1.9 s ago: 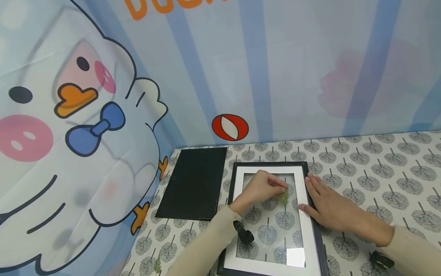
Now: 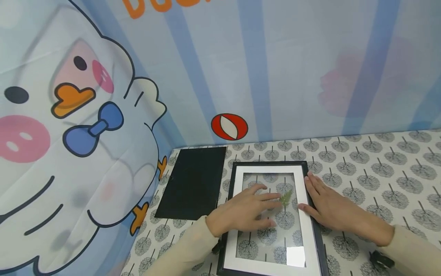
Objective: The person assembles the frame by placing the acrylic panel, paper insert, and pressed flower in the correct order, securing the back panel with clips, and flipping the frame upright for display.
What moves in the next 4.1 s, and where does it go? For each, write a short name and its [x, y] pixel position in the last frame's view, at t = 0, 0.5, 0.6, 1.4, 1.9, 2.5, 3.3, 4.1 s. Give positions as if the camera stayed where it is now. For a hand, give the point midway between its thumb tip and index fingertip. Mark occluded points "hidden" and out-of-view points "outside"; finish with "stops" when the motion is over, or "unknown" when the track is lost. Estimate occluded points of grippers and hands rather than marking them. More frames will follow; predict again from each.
left hand: [275, 208] [282, 208] [284, 209] stops

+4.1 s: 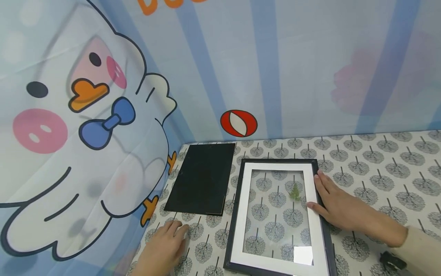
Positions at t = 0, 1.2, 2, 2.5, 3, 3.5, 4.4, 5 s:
slender pressed fern sprig: [166, 256] [166, 256] [166, 256] [167, 256] [176, 247] [206, 213] [241, 189] [262, 196]
left hand: [190, 228] [174, 236] [168, 235] [171, 249] [179, 237] [205, 210] [237, 184] [257, 189]

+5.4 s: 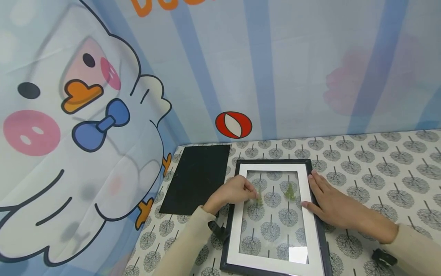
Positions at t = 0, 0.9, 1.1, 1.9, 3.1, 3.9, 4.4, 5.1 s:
left hand: [253, 192] [255, 191] [257, 197] [257, 208] [248, 199] [198, 181] [180, 175] [173, 179]

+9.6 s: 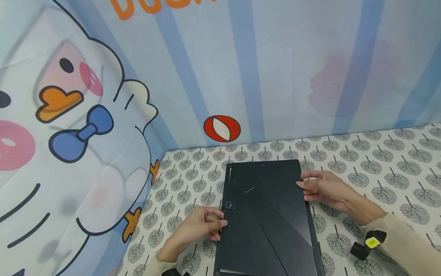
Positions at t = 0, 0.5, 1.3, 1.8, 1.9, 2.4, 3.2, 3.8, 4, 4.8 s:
left hand: [226, 214] [224, 216] [223, 217] [223, 217] [224, 217] [224, 217] [224, 217] [225, 211] [226, 200] [231, 188]
right hand: [291, 177] [291, 177] [289, 176] [287, 177] [287, 177] [286, 179] [284, 216] [287, 213] [289, 204] [290, 203]

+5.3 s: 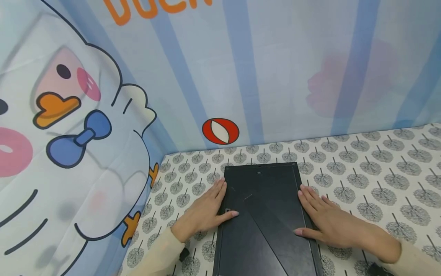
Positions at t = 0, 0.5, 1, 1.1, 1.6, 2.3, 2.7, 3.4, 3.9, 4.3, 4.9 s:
left hand: [230, 192] [231, 192] [231, 193] [231, 193] [232, 194] [233, 193] [234, 193] [234, 195] [235, 195] [232, 201] [241, 231]

